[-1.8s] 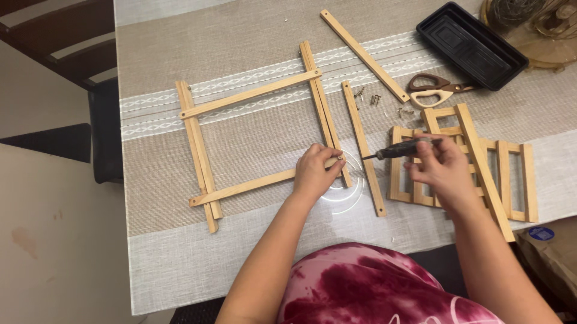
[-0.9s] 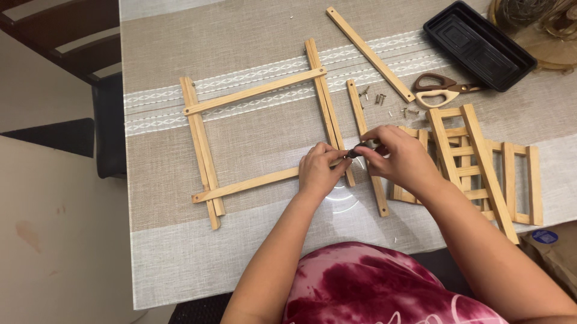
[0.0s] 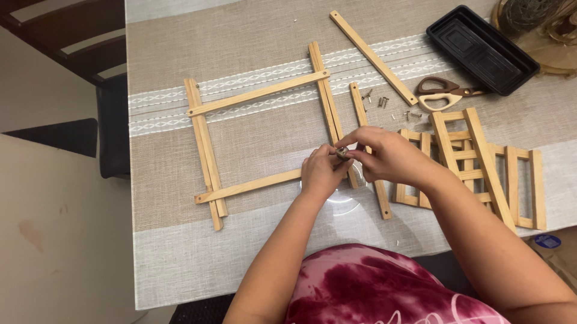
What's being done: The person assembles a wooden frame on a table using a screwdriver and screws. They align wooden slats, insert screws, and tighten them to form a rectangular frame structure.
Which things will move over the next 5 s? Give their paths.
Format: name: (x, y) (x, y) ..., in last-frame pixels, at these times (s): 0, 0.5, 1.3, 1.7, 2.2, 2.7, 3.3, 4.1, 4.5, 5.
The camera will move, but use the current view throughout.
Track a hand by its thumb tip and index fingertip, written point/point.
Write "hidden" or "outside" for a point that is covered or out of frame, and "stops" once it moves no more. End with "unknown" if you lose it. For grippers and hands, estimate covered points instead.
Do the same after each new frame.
black-handled screwdriver: (343, 153) (358, 146) (365, 140) (356, 145) (360, 144) (368, 148) (365, 144) (366, 148) (362, 151) (359, 149)
left hand: (353, 161)/(343, 163) (352, 163)/(347, 158) (358, 156)/(357, 140) (357, 160)/(357, 139) (358, 156)/(359, 145) (364, 157)/(363, 145) (364, 157)/(364, 141) (363, 159)/(363, 146) (364, 160)/(363, 141) (360, 160)/(359, 148)
right hand: (347, 158)/(341, 148) (349, 157)/(354, 139) (349, 152)/(358, 124) (352, 153)/(369, 142) (363, 157)/(361, 140) (357, 160)/(358, 126) (359, 154)/(371, 142) (358, 149)/(372, 141) (359, 156)/(364, 142) (366, 159)/(359, 144)

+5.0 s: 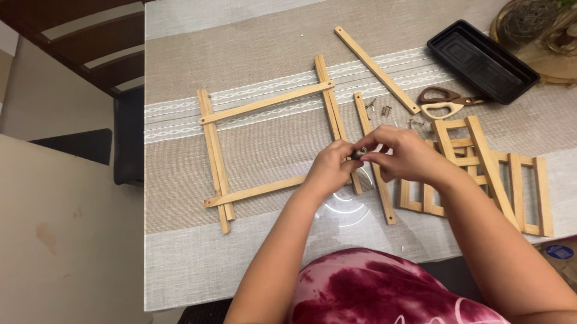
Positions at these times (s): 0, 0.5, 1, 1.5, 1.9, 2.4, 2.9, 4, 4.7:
black-handled screwdriver: (359, 153) (360, 151) (365, 146) (364, 158) (379, 122) (380, 135) (368, 152) (375, 152) (375, 152)
left hand: (360, 164)/(359, 153) (365, 163)/(359, 148) (363, 159)/(362, 146) (347, 175)/(342, 166) (338, 168)/(327, 158) (295, 140)/(292, 137) (273, 100)/(277, 104) (245, 92)/(257, 82) (244, 111)/(256, 102)
right hand: (366, 162)/(359, 148) (356, 157)/(351, 140) (357, 155)/(362, 143) (367, 169)/(367, 158) (385, 134)/(373, 119) (378, 140)/(373, 124) (365, 152)/(360, 141) (325, 156)/(328, 128) (323, 131)/(326, 119)

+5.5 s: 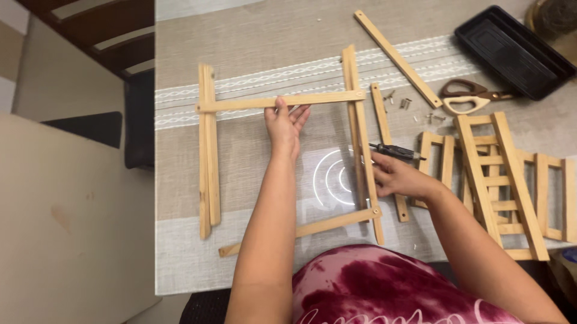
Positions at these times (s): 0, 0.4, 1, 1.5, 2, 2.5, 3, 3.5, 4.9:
black-handled screwdriver: (398, 152) (398, 152) (398, 152) (398, 152) (398, 152) (383, 146) (399, 159) (389, 153) (372, 145)
wooden slat frame: (281, 101) (277, 112) (278, 109) (279, 96) stops
left hand: (278, 98)/(284, 97) (288, 116)/(282, 114) (247, 239)/(242, 227) (281, 228)/(270, 216) (271, 225)/(263, 216) (341, 189)/(331, 162) (354, 168)/(358, 157) stops
right hand: (368, 183)/(356, 152) (354, 169)/(357, 147) (358, 181)/(356, 157) (337, 177)/(325, 151) (355, 176)/(351, 161) (384, 158)/(385, 136) (399, 170)/(394, 157) (388, 164)/(388, 151) (370, 130)/(369, 128)

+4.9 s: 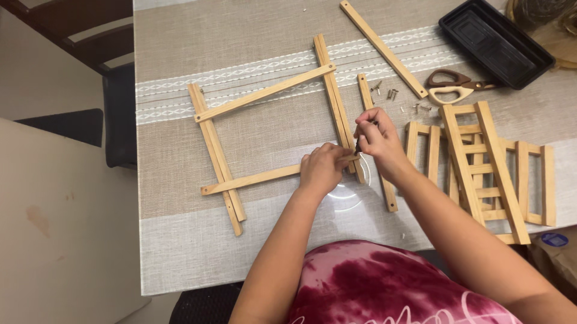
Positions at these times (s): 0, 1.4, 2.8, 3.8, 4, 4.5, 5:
black-handled screwdriver: (362, 141) (370, 142) (372, 134) (373, 138) (373, 144) (368, 147) (379, 149)
left hand: (346, 163)/(351, 153) (345, 164)/(353, 154) (348, 162)/(355, 151) (351, 162)/(358, 154) (351, 161)/(358, 154) (347, 163)/(357, 149) (357, 169)/(363, 151)
right hand: (361, 126)/(360, 125) (372, 147)/(360, 132) (354, 131)/(373, 132) (361, 139)/(380, 138) (365, 156)/(362, 136) (385, 141)/(376, 139) (389, 156)/(387, 139)

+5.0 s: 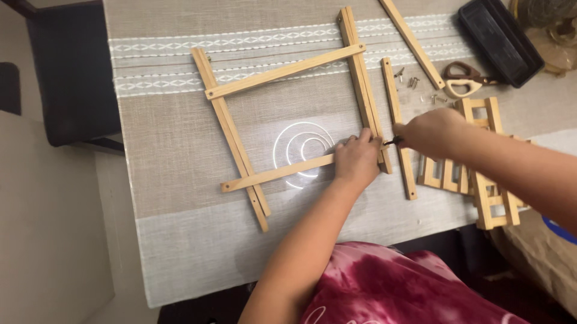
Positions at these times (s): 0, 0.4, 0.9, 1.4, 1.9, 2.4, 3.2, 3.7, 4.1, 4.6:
right hand: (408, 149)/(405, 131) (415, 161)/(407, 129) (418, 170)/(408, 141) (422, 166)/(407, 145) (407, 145)/(389, 125) (409, 163)/(409, 142) (413, 156)/(404, 126) (420, 145)/(417, 139) (430, 165)/(398, 145) (416, 147)/(410, 138)

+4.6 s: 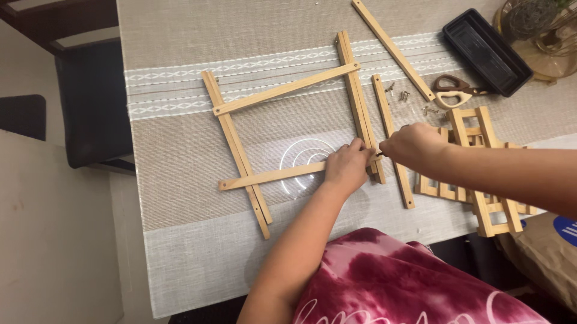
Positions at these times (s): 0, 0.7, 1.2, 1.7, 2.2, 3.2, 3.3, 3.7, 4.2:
black-handled screwdriver: (383, 153) (387, 148) (387, 147) (387, 147) (383, 144) (388, 143) (390, 142) (383, 146) (387, 142)
wooden slat frame: (287, 89) (318, 83) (302, 89) (277, 89) (272, 87) (290, 81) (290, 82) (292, 82) (318, 78)
left hand: (366, 163)/(374, 152) (369, 166)/(372, 153) (364, 190)/(367, 163) (355, 166)/(364, 144) (380, 158)/(374, 135) (378, 155)/(374, 138) (377, 155)/(374, 139) (379, 159)/(374, 137) (375, 158)/(377, 145)
right hand: (405, 153)/(399, 144) (396, 162)/(401, 142) (399, 168)/(394, 157) (405, 148)/(395, 139) (412, 148)/(399, 135) (401, 157)/(414, 146) (408, 161)/(396, 132) (406, 142)/(396, 132) (389, 154)/(410, 144)

